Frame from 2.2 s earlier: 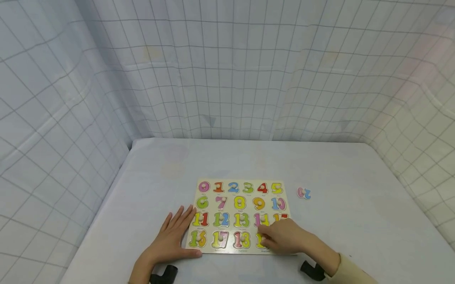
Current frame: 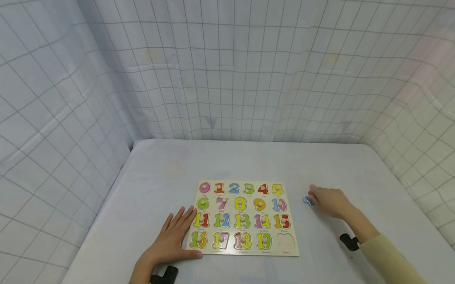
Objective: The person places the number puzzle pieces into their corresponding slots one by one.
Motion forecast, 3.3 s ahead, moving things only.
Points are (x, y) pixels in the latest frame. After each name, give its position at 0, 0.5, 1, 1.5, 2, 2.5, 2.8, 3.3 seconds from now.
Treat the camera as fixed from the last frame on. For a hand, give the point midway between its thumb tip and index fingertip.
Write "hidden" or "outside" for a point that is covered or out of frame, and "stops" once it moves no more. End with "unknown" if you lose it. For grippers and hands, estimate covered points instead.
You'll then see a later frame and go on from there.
blue and pink number 20 puzzle piece: (310, 200) (291, 222) (285, 239) (283, 239) (283, 239) (283, 238) (283, 238) hidden
right hand: (303, 199) (284, 222) (278, 239) stops

